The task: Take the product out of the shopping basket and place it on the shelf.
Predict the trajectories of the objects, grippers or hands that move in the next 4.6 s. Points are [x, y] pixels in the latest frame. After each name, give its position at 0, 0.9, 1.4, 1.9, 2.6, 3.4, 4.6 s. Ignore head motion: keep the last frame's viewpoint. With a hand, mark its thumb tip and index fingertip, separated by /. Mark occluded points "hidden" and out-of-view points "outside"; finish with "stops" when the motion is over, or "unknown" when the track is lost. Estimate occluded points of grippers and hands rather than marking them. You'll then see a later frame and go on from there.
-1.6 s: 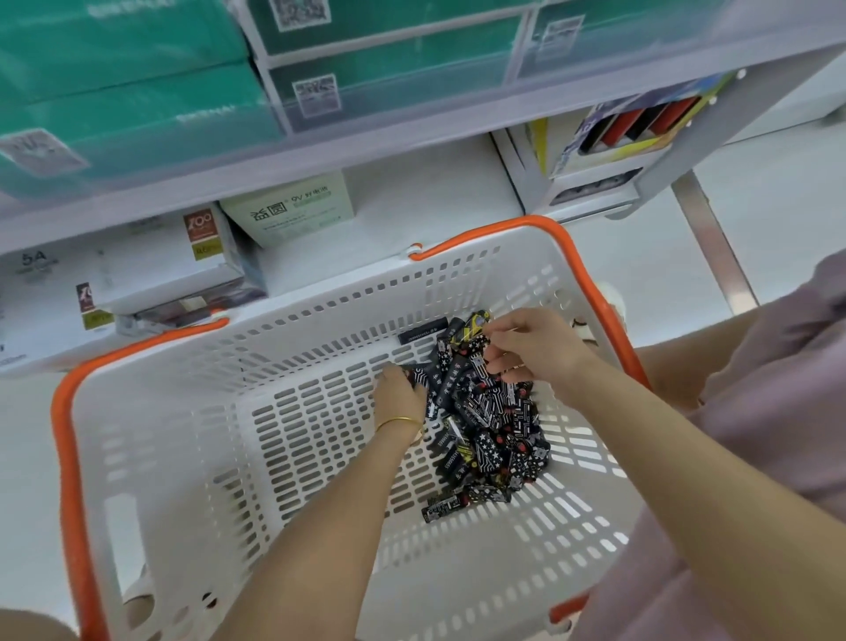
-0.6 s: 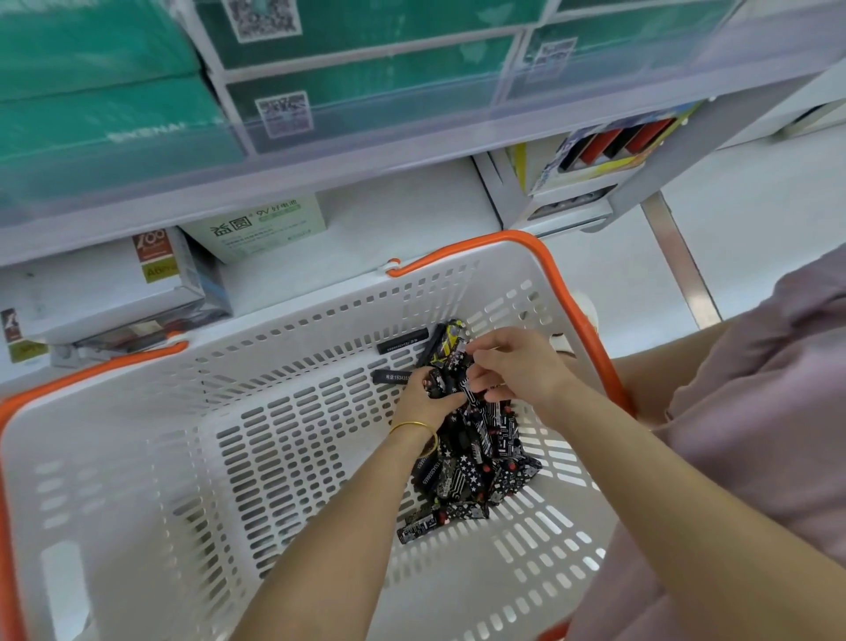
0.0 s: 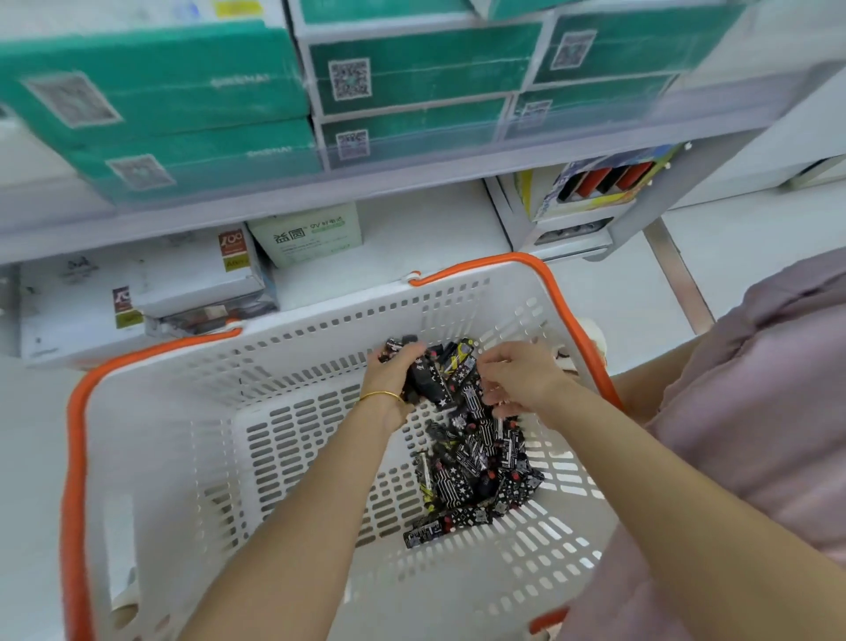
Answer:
bunch of black lighters: [419, 371] [314, 336] hidden hidden hidden hidden hidden
left hand: [427, 343]/[408, 342] [335, 253]/[295, 245] unknown
right hand: [476, 365]/[471, 365] [437, 363]/[420, 350] unknown

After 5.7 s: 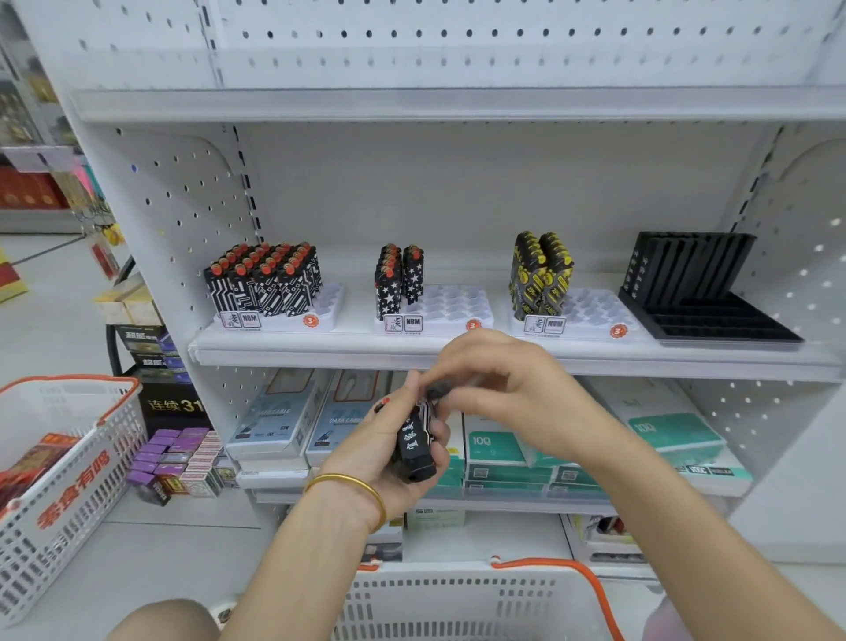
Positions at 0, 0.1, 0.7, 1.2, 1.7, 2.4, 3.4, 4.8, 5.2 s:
bunch of black lighters: [415, 441] [436, 454] [656, 452] [657, 453] [656, 448] [640, 450] [419, 462] [410, 450] [411, 446]
plain black lighter: [435, 393] [467, 380] [757, 292] [708, 270] [701, 268] [722, 270] stops
black and white striped lighter: [428, 423] [453, 429] [703, 437] [708, 433] [704, 426] [685, 425] [462, 392] [443, 244] [432, 260]
black and white maze-patterned lighter: hidden hidden hidden [648, 400] [646, 396] [627, 394] [394, 410] [394, 399] [395, 397]
left hand: [426, 371]/[439, 386] [453, 384]/[464, 394] [702, 410]/[696, 424] [712, 419]/[698, 411] [714, 417]/[694, 410] [702, 417]/[684, 412] [451, 397]/[461, 394] [451, 416]/[457, 397] [452, 418]/[457, 397]
right hand: [439, 402]/[416, 388] [468, 383]/[456, 369] [762, 284]/[769, 247] [713, 256]/[721, 225] [723, 255]/[710, 227] [745, 252]/[720, 220] [484, 373]/[471, 357] [463, 220]/[442, 211] [448, 236]/[426, 231]

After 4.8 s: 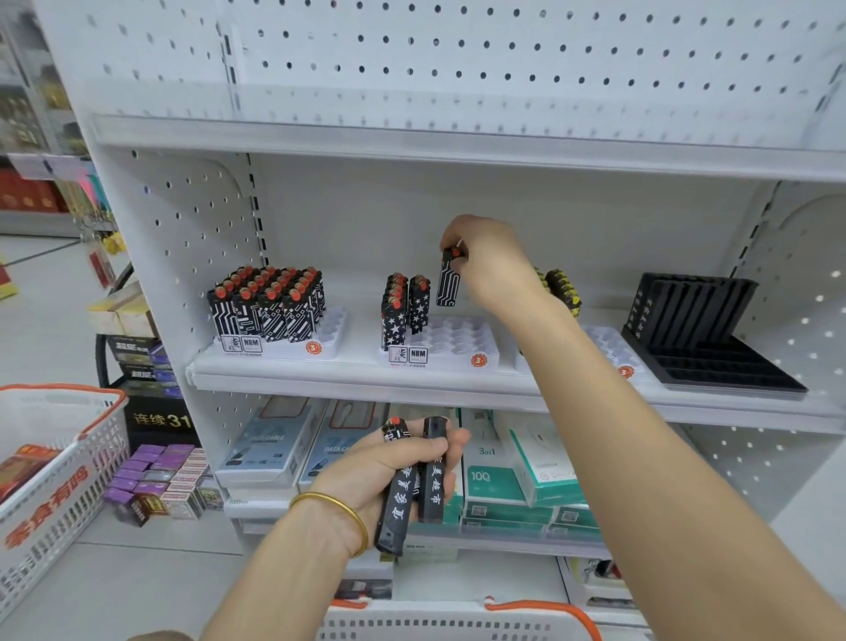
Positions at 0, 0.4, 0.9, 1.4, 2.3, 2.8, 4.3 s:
bunch of black lighters: [410, 489] [410, 485] [417, 489] [424, 512] [406, 494] [402, 488] [609, 502]
black and white striped lighter: [449, 276] [438, 292] [438, 301] [440, 301] [440, 301] hidden hidden
black and white maze-patterned lighter: [395, 435] [396, 433] [405, 432] [429, 446] [445, 368] [442, 300] [438, 305]
left hand: [454, 456]/[458, 433] [454, 457]/[459, 433] [458, 461]/[469, 432] [472, 492]/[467, 427] [451, 432]/[467, 408] [441, 435]/[453, 421] [574, 432]/[584, 433]
right hand: [470, 253]/[449, 243] [454, 268]/[432, 261] [463, 280]/[432, 260] [415, 419]/[409, 421] [454, 355]/[426, 329] [459, 277]/[433, 266] [612, 515]/[600, 488]

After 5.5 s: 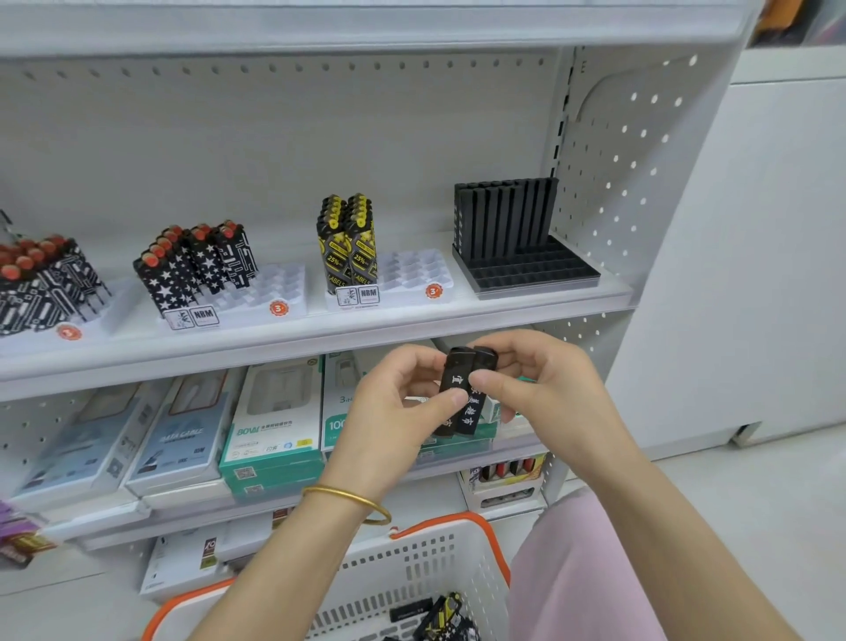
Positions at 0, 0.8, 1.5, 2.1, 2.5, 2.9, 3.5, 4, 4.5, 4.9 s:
bunch of black lighters: [464, 387] [466, 381] [527, 317] [537, 222] [530, 223] [537, 227] [540, 219] [531, 213] stops
left hand: [462, 393]/[459, 364] [486, 391]/[483, 357] [549, 342]/[536, 308] [546, 282]/[531, 297] [544, 290]/[529, 297] [554, 284]/[544, 270] [554, 289]/[544, 272] [513, 350]/[522, 330] [393, 637]/[405, 613] outside/[420, 600]
right hand: [470, 377]/[462, 353] [469, 369]/[453, 325] [523, 308]/[520, 283] [538, 199]/[530, 175] [529, 201]/[517, 174] [540, 201]/[521, 173] [531, 210]/[533, 175] [554, 317]/[537, 290] [459, 622]/[455, 630] [477, 606]/[461, 600]

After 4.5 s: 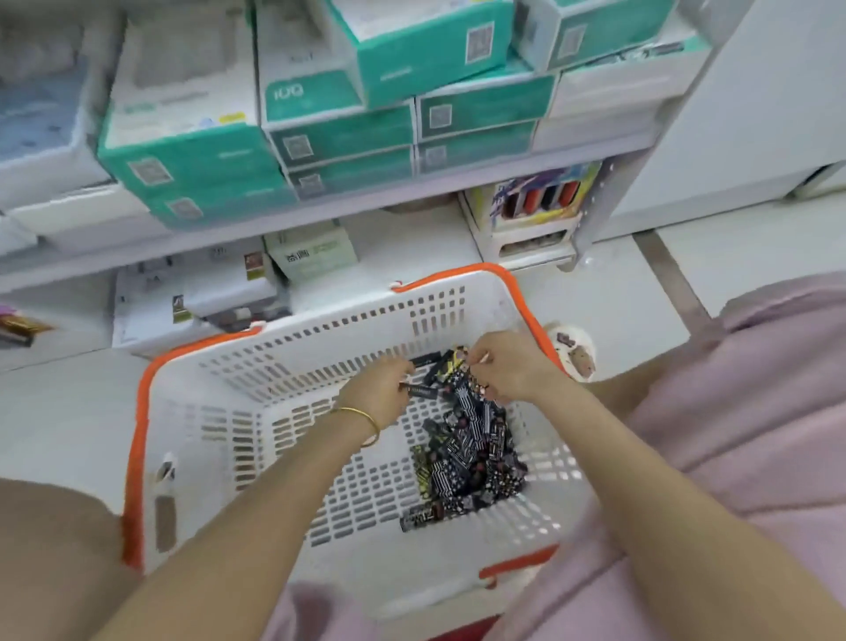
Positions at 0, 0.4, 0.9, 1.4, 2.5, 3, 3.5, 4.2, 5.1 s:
bunch of mixed lighters: hidden hidden [433, 368] [471, 377] [494, 417] [472, 388] [417, 336] outside outside
yellow and black lighter: hidden hidden hidden hidden hidden hidden [410, 302] outside outside
left hand: [404, 378]/[416, 360] [408, 392]/[429, 356] [422, 385]/[414, 368] [484, 389]/[457, 361] [507, 437]/[492, 405] [492, 406]/[478, 379] [440, 339]/[443, 336] [101, 212]/[60, 186] outside
right hand: [474, 361]/[469, 368] [491, 351]/[473, 347] [484, 350]/[477, 346] [489, 350]/[483, 347] [489, 350]/[483, 342] [491, 342]/[486, 335] [454, 301]/[441, 300] [79, 102]/[7, 89] unknown

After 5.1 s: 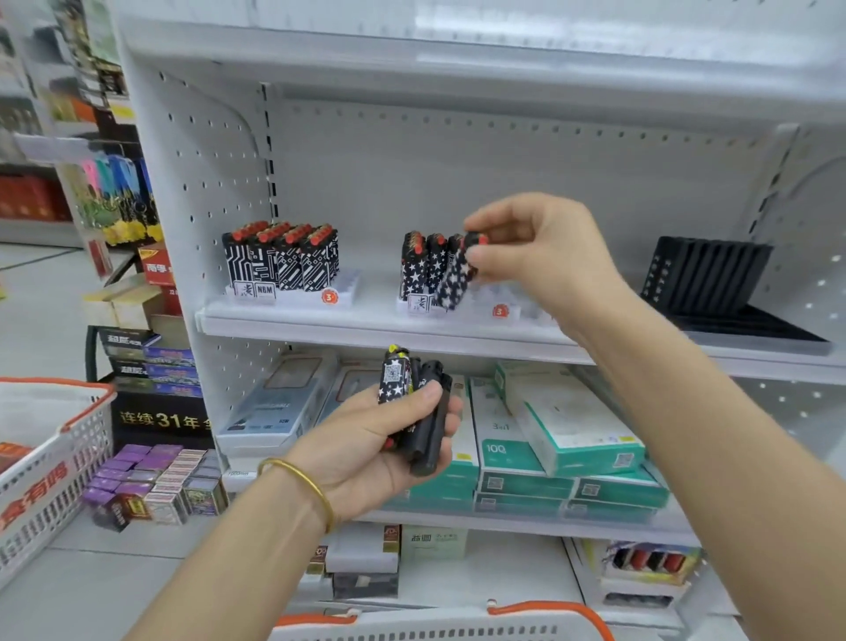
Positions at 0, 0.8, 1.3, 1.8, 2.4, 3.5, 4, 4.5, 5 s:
bunch of mixed lighters: [418, 412] [434, 416] [435, 438] [441, 446] [430, 436] [438, 424] [459, 443] [546, 442] [621, 420]
star-patterned lighter: [459, 271] [437, 263] [438, 265] [438, 265] [438, 265] hidden hidden hidden hidden
star-patterned lighter: [394, 379] [413, 388] [421, 402] [474, 374] [480, 416] [440, 265] stops
yellow and black lighter: [395, 357] [410, 359] [421, 374] [424, 405] [408, 394] [412, 387] [436, 399] [537, 378] [615, 252]
left hand: [444, 398]/[460, 406] [458, 405]/[463, 404] [466, 421]/[459, 403] [476, 433]/[467, 413] [457, 413]/[447, 400] [459, 414]/[455, 398] [492, 436]/[481, 388] [587, 439]/[562, 384] [659, 421]/[647, 397]
right hand: [470, 272]/[466, 240] [439, 242]/[426, 229] [425, 320]/[405, 311] [480, 375]/[482, 359] [487, 432]/[442, 370] [461, 248]/[432, 211] [431, 379]/[439, 367] [542, 353]/[555, 355] [633, 229]/[622, 213]

